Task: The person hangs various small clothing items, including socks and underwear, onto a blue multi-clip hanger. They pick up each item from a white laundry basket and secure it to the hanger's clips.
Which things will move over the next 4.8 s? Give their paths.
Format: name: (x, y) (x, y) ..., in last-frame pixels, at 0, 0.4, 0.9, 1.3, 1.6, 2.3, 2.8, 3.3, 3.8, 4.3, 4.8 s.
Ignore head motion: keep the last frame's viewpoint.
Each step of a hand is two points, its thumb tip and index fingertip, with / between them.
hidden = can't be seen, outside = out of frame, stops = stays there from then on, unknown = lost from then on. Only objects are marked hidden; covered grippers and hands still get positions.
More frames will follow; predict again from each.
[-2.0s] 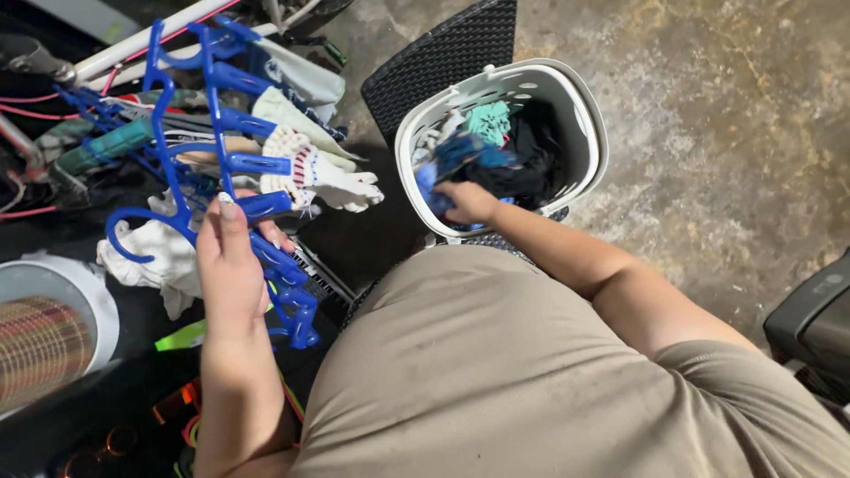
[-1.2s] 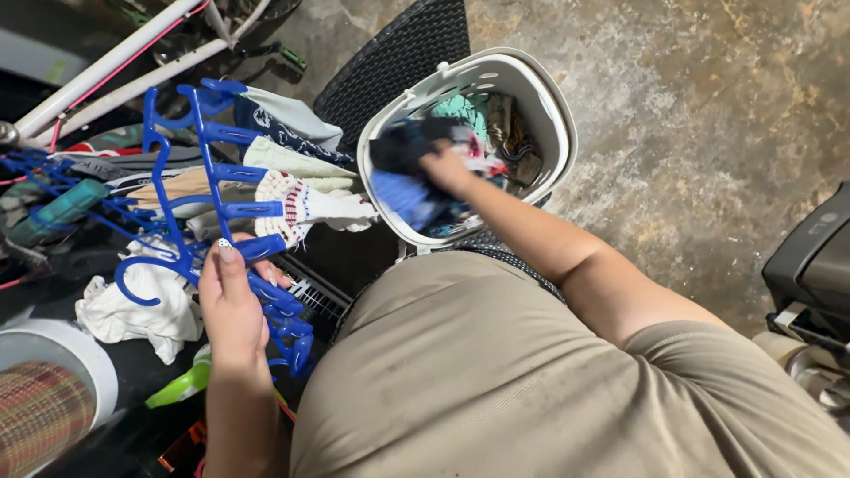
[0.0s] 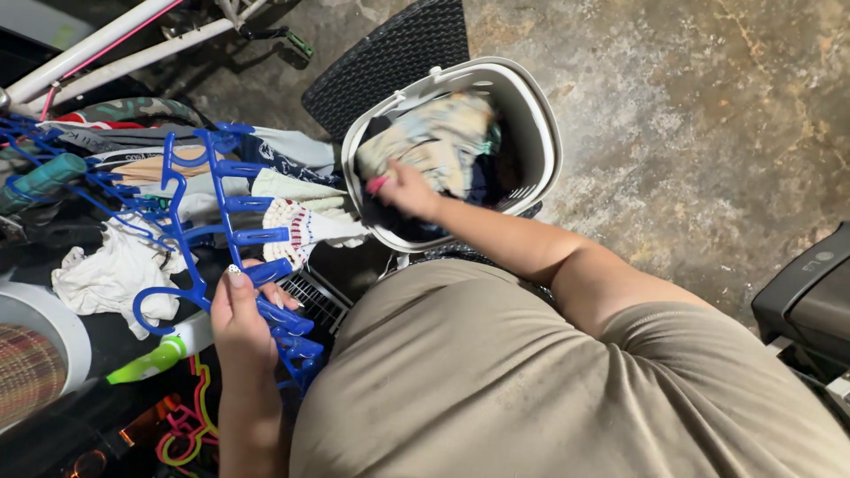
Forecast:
blue multi-clip hanger: (236, 259) (244, 253) (260, 257) (254, 257) (266, 237) (248, 246) (250, 239) (249, 189) (254, 186) (267, 193) (283, 173)
brown sock: hidden hidden hidden hidden (423, 83) (419, 162) (380, 172) (292, 321) (283, 317) (283, 319) (300, 214)
cream leaf-print garment: (432, 143) (417, 155) (416, 168) stops
left hand: (233, 270)/(264, 268) (244, 266)/(271, 261) (261, 269)/(291, 266) (258, 267)/(286, 263) (252, 244)/(292, 238) (232, 246)/(277, 242) (242, 239)/(273, 236) (247, 190)/(273, 183) (257, 188)/(271, 173) (272, 194)/(279, 162) (280, 179)/(296, 160)
right hand: (384, 188)/(383, 171) (389, 227)/(383, 206) (486, 140)/(488, 146) (473, 137)/(480, 139) (480, 74)/(455, 86) (445, 123)/(446, 111) (399, 77)/(407, 76) (295, 216)/(295, 196) (278, 189)/(286, 164) (273, 188)/(280, 166) (310, 251)/(309, 230)

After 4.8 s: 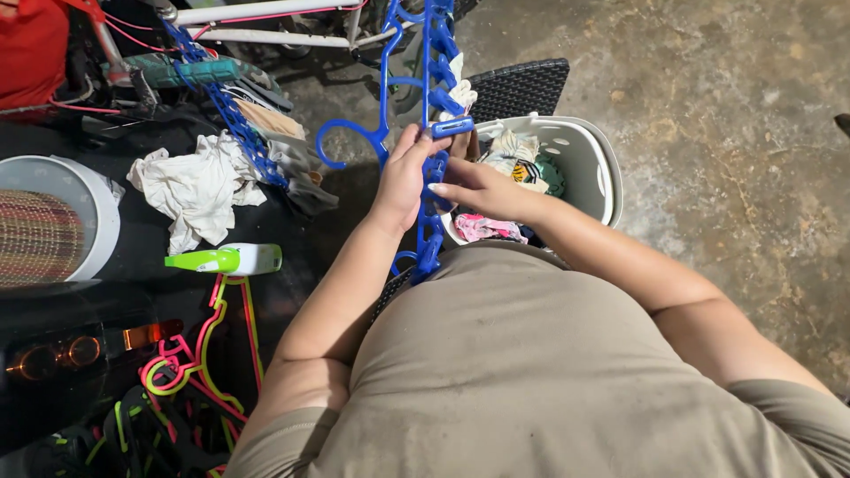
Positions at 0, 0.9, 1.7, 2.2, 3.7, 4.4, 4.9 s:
blue multi-clip hanger: (428, 133) (362, 192) (333, 197) (373, 180) (398, 168) (410, 166) (406, 167)
brown sock: (464, 146) (430, 180) (408, 191) (424, 181) (441, 175) (452, 180) (453, 174)
black sock: hidden hidden hidden hidden (526, 208) (500, 230) (509, 201)
cream leaf-print garment: (511, 159) (511, 159) (470, 182) stops
hot pink garment: hidden hidden hidden hidden (562, 161) (533, 218) (533, 218)
left hand: (426, 134)/(440, 128) (361, 178)/(364, 162) (328, 206)/(321, 184) (369, 194)/(364, 176) (400, 179)/(393, 153) (410, 179)/(405, 152) (409, 179)/(403, 152)
right hand: (436, 188)/(429, 180) (425, 207)/(421, 224) (428, 250)/(456, 213) (524, 190)/(526, 203) (555, 188)/(560, 182) (512, 215)/(519, 202) (515, 224)/(528, 207)

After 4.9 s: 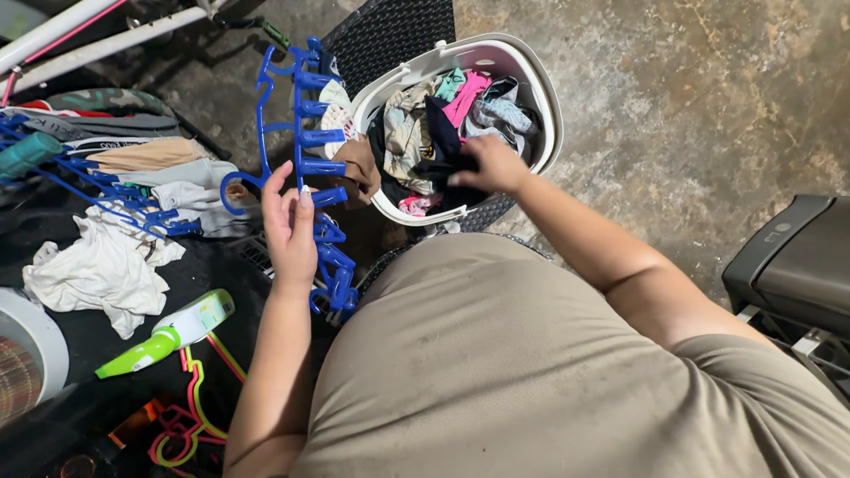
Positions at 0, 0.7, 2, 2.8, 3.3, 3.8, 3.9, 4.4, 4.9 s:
blue multi-clip hanger: (300, 183) (278, 180) (289, 176) (289, 175) (131, 250) (174, 250) (183, 254) (204, 246) (199, 263)
brown sock: (357, 169) (344, 164) (332, 183) (270, 179) (220, 177) (285, 203) (289, 208) (301, 197) (286, 217)
black sock: (445, 153) (450, 115) (380, 181) (361, 167) (230, 229) (264, 242) (269, 247) (283, 239) (275, 257)
cream leaf-print garment: (405, 137) (405, 137) (405, 137) (405, 137) (405, 137) (392, 129) (398, 127) (478, 83) (447, 85)
hot pink garment: (466, 98) (466, 98) (466, 98) (466, 98) (457, 125) (459, 118) (459, 118) (463, 138) (457, 137)
light blue-grey garment: (499, 119) (499, 119) (499, 119) (499, 119) (487, 117) (490, 145) (490, 145) hidden hidden
left hand: (309, 197)/(290, 167) (284, 192)/(260, 160) (298, 177)/(249, 137) (312, 174)/(241, 134) (214, 268)/(55, 263) (240, 272)/(113, 258) (245, 272)/(121, 257) (263, 259)/(144, 240) (257, 281)/(143, 266)
right hand: (459, 176)/(468, 151) (473, 95)/(482, 82) (345, 161)/(347, 156) (336, 122)/(336, 130) (475, 170)/(467, 133) (407, 192)/(373, 154) (402, 193)/(379, 162) (489, 115)/(501, 110) (404, 198)/(380, 168)

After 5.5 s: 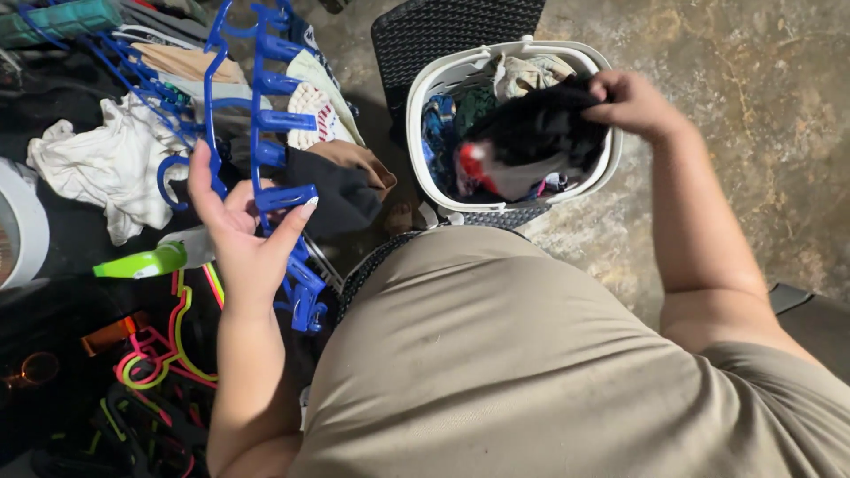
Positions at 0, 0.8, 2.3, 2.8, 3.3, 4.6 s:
blue multi-clip hanger: (258, 173) (281, 163) (312, 159) (306, 161) (317, 171) (348, 180)
brown sock: (356, 161) (373, 150) (389, 140) (375, 140) (369, 139) (390, 147)
black sock: (332, 194) (348, 185) (373, 176) (365, 176) (367, 177) (394, 183)
black garment with red and white patch: (529, 137) (575, 126) (495, 173) (495, 173) (495, 173) hidden
blue patterned garment: (436, 122) (436, 122) (557, 123) (530, 147) (521, 117) (521, 117)
light pink garment: hidden (455, 167) (455, 167) (455, 167) (455, 167) (496, 128)
left hand: (309, 206)/(205, 154) (329, 196)/(236, 138) (353, 186)/(272, 130) (349, 187)/(268, 139) (355, 190)/(282, 156) (384, 196)/(315, 169)
right hand: (585, 117)/(603, 107) (647, 90)/(653, 66) (592, 146)/(608, 126) (531, 185)/(535, 144) (448, 154)/(443, 109) (540, 142)/(525, 136)

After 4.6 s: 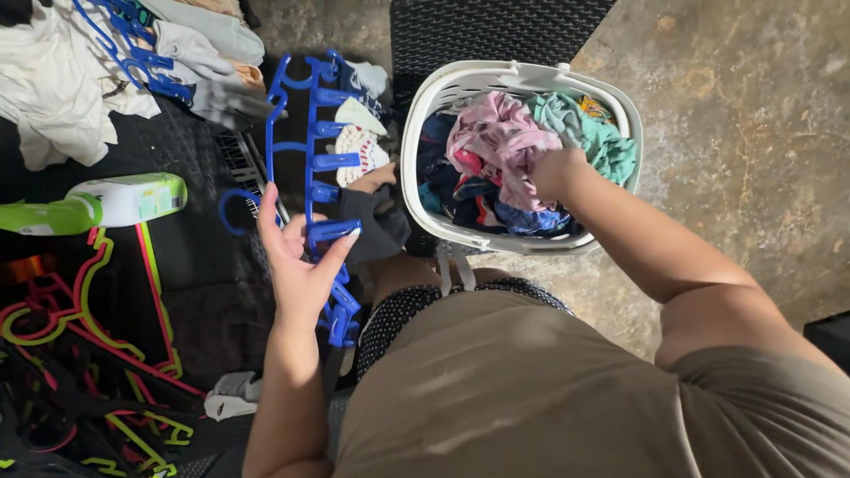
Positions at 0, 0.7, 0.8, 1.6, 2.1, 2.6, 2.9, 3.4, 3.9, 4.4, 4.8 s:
blue multi-clip hanger: (311, 206) (305, 193) (302, 187) (280, 175) (312, 187) (332, 189) (351, 187) (377, 177) (400, 161) (440, 157) (444, 171)
brown sock: (376, 178) (363, 168) (360, 165) (363, 154) (398, 185) (424, 200) (447, 205) (467, 207) (482, 199) hidden hidden
black sock: (368, 223) (364, 212) (361, 207) (352, 205) (378, 231) (391, 240) (410, 245) (428, 241) (435, 233) (491, 219) hidden
navy and purple sock: hidden hidden hidden (470, 109) (677, 218) (771, 313) (771, 313) (646, 234) hidden hidden hidden
mint green garment: (584, 135) (603, 144) (603, 144) (603, 144) hidden hidden hidden hidden hidden hidden hidden
light pink garment: (502, 143) (580, 128) stops
turquoise cloth: hidden hidden hidden (471, 165) (581, 232) (545, 228) (489, 232) (500, 261) stops
light blue-grey garment: hidden hidden hidden hidden (520, 141) (575, 189) stops
left hand: (351, 235)/(270, 182) (341, 228)/(270, 175) (339, 226)/(269, 173) (324, 214)/(240, 136) (351, 231)/(276, 132) (365, 241)/(294, 133) (371, 236)/(317, 129) (373, 209)/(337, 112) (387, 188)/(355, 81) (449, 189)/(402, 67) (462, 196)/(400, 65)
right hand: (545, 193)/(531, 178) (434, 186)/(430, 177) (435, 184)/(430, 176) (505, 151)/(496, 137) (648, 186)/(625, 167) (556, 233)/(572, 192) (481, 249)/(484, 205) (609, 133)/(615, 133) outside (652, 283)/(654, 248) (519, 269)/(522, 250)

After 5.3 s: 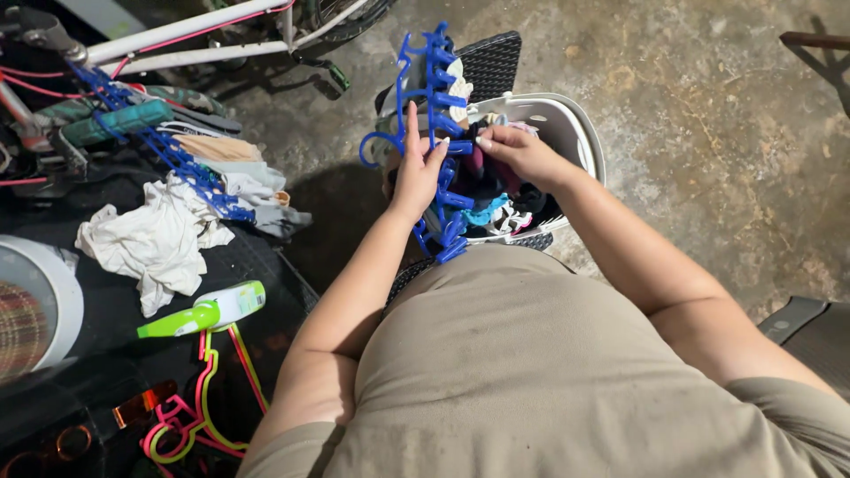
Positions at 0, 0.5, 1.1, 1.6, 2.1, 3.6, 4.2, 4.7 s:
blue multi-clip hanger: (433, 139) (430, 131) (420, 138) (414, 138) (412, 139) (426, 186) (425, 186) (411, 172)
black sock: hidden hidden hidden hidden (445, 154) (460, 166) (467, 173) (456, 155)
navy and purple sock: (491, 170) (523, 144) (503, 153) (484, 157) (483, 175) (515, 168) (510, 182) (552, 137)
left hand: (445, 143)/(407, 100) (445, 136)/(420, 96) (432, 139)/(402, 87) (424, 142)/(389, 89) (423, 133)/(381, 92) (414, 203)/(435, 201) (424, 190)/(438, 200) (404, 162)/(429, 169)
right hand: (482, 141)/(481, 160) (485, 140)/(477, 116) (471, 144)/(472, 133) (454, 136)/(455, 125) (463, 152)/(468, 165) (437, 199)/(468, 221) (435, 215)/(456, 225) (554, 139)/(560, 129)

